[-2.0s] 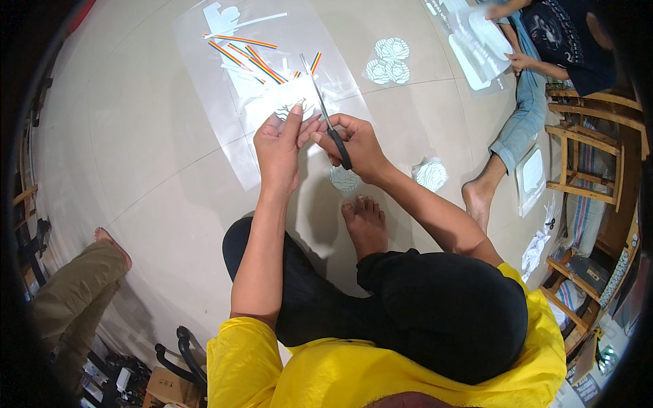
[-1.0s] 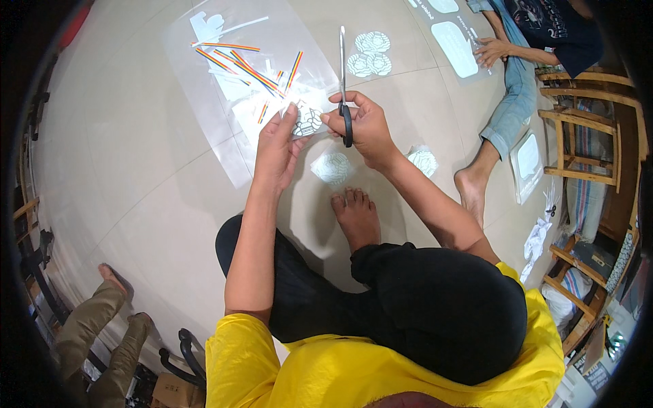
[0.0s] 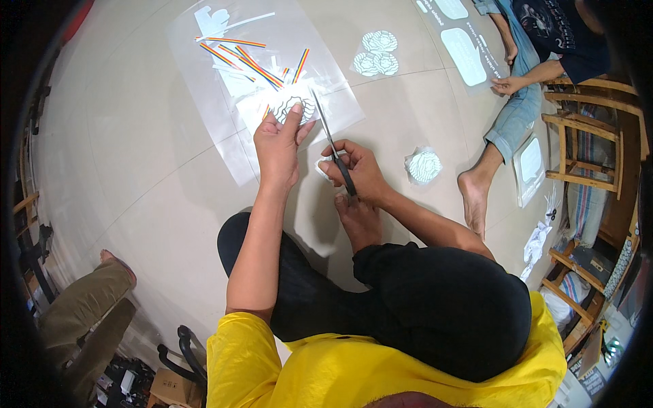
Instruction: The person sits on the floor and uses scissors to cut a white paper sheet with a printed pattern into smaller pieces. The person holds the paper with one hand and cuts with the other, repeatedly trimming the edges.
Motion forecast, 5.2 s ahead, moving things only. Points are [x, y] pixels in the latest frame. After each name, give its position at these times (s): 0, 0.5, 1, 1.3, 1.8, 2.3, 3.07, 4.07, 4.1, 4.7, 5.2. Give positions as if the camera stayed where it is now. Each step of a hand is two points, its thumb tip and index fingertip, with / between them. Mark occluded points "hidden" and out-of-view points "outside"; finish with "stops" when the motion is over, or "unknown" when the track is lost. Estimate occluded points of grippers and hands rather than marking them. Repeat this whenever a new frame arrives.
black-handled scissors: [334, 150] [333, 151] [333, 150] [334, 145] [331, 141] [327, 133] [315, 117] [338, 113] [338, 123] [328, 150] [328, 149]
right hand: [321, 166]/[325, 157] [321, 166]/[325, 159] [321, 165]/[324, 158] [321, 159]/[324, 152] [319, 157]/[322, 152] [313, 148]/[319, 144] [303, 132]/[309, 130] [320, 138]/[326, 120] [321, 145]/[327, 126] [316, 167]/[319, 159] [315, 167]/[320, 160]

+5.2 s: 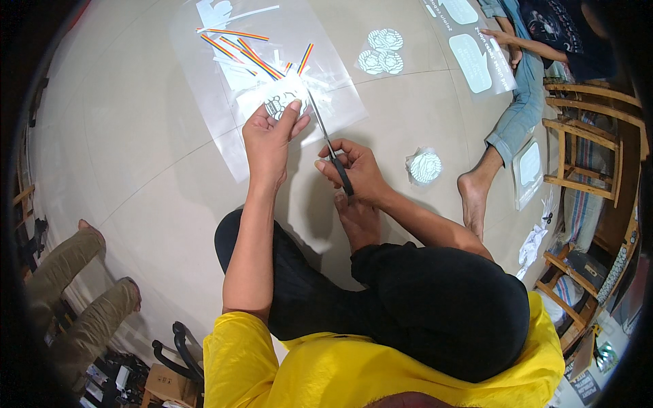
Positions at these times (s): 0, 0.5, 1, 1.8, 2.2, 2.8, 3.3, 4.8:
black-handled scissors: [331, 148] [329, 142] [329, 137] [358, 104] [366, 97] [394, 114] [427, 118] [378, 117]
white rose-patterned paper piece: [286, 101] [288, 102] [290, 103] [299, 108] [327, 121] [351, 120] [393, 144] [422, 165]
white rose-patterned paper piece: [335, 167] [335, 167] [335, 167] [335, 167] [335, 167] [335, 167] [341, 171] [326, 124]
left hand: [296, 104]/[294, 98] [300, 105]/[298, 100] [301, 106]/[299, 100] [308, 112]/[304, 102] [329, 126]/[326, 118] [333, 125]/[334, 125] [343, 168]/[342, 161] [324, 123]/[319, 121]
right hand: [318, 166]/[322, 159] [317, 158]/[321, 151] [316, 152]/[319, 148] [340, 115]/[343, 105] [348, 114]/[354, 96] [373, 129]/[379, 112] [410, 136]/[414, 120] [361, 135]/[369, 118]

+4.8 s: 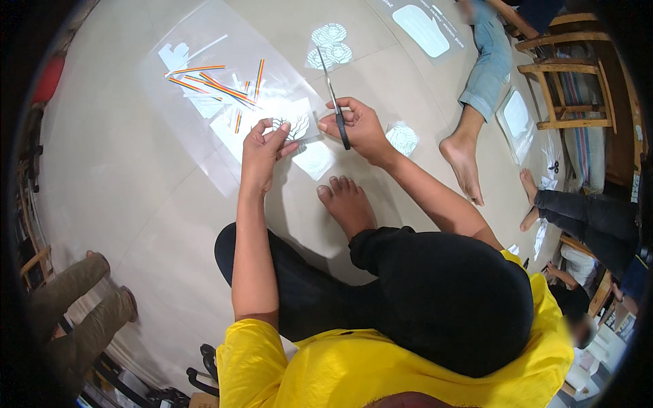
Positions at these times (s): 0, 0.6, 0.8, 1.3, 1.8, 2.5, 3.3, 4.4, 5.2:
black-handled scissors: [336, 104] [299, 99] [300, 120] [298, 143] [296, 140] [296, 139] [290, 132] [303, 99] [299, 70]
white rose-patterned paper piece: [291, 124] [256, 118] [245, 114] [246, 113] [250, 113] [250, 112] [251, 114] [251, 114] [261, 107]
left hand: [287, 124]/[285, 124] [262, 116]/[261, 113] [249, 114]/[251, 110] [244, 115]/[250, 113] [250, 114]/[254, 109] [251, 112]/[254, 107] [251, 114]/[255, 109] [243, 111]/[253, 109] [263, 115]/[260, 110]
right hand: [323, 125]/[329, 109] [292, 123]/[296, 106] [290, 138]/[294, 128] [293, 164]/[293, 156] [290, 159]/[292, 152] [290, 159]/[293, 154] [281, 149]/[287, 145] [291, 115]/[294, 109] [280, 90]/[287, 75]

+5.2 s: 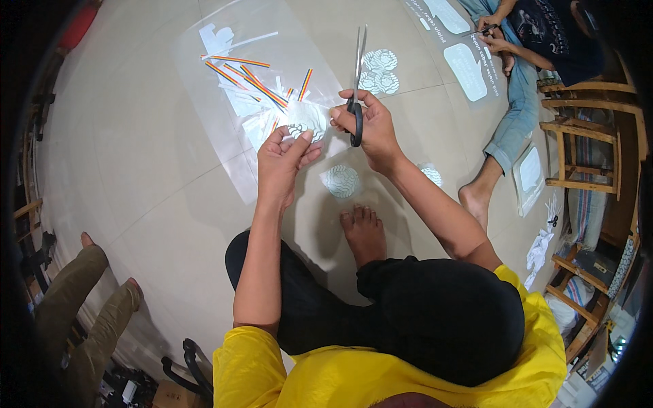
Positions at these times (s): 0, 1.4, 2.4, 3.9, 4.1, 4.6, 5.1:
black-handled scissors: [355, 97] [336, 166] [336, 164] [343, 130] [352, 119] [345, 98] [334, 162]
white rose-patterned paper piece: [305, 122] [297, 133] [296, 132] [297, 128] [303, 122] [316, 131] [288, 125]
left hand: [310, 134]/[305, 125] [301, 129]/[303, 125] [302, 130]/[305, 125] [279, 124]/[293, 118] [284, 125]/[298, 117] [306, 133]/[313, 129] [290, 128]/[291, 121]
right hand: [334, 113]/[341, 97] [327, 183]/[327, 174] [326, 180]/[328, 174] [329, 147]/[331, 139] [332, 132]/[336, 118] [327, 120]/[330, 102] [323, 179]/[324, 169]

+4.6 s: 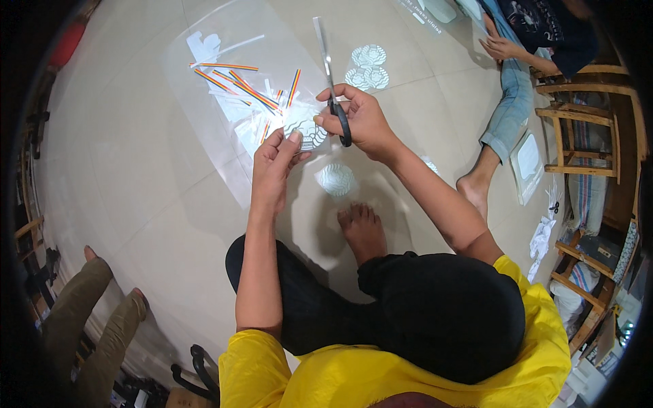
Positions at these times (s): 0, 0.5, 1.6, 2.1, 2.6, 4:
black-handled scissors: [334, 96] [328, 161] [328, 163] [325, 159] [359, 131] [434, 143]
white rose-patterned paper piece: [307, 132] [278, 127] [283, 127] [283, 127] [304, 133] [420, 176]
left hand: [296, 134]/[305, 129] [281, 130]/[282, 123] [290, 132]/[287, 122] [289, 132]/[288, 122] [306, 140]/[306, 129] [329, 179]/[319, 163]
right hand: [317, 119]/[319, 101] [318, 179]/[318, 168] [317, 178]/[318, 171] [315, 175]/[317, 171] [342, 146]/[346, 132] [437, 162]/[438, 142]

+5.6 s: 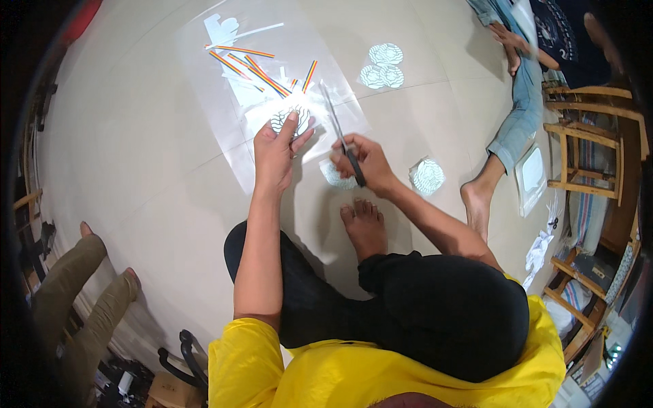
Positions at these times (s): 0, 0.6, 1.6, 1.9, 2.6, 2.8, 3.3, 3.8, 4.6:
black-handled scissors: [343, 143] [338, 160] [341, 157] [340, 157] [336, 145] [332, 142] [337, 125] [351, 114] [341, 163]
white rose-patterned paper piece: [290, 118] [295, 121] [299, 123] [299, 122] [302, 126] [299, 125] [298, 127] [316, 127] [297, 117]
left hand: [295, 114]/[299, 109] [300, 117]/[303, 116] [305, 119]/[308, 116] [307, 120]/[309, 117] [310, 122]/[311, 118] [306, 121]/[307, 119] [305, 123]/[304, 116] [311, 126]/[304, 118] [303, 119]/[297, 110]
right hand: [333, 157]/[334, 147] [330, 177]/[331, 169] [329, 172]/[332, 165] [328, 172]/[332, 167] [324, 160]/[328, 157] [321, 159]/[326, 156] [325, 141]/[328, 137] [334, 134]/[339, 116] [331, 181]/[333, 171]

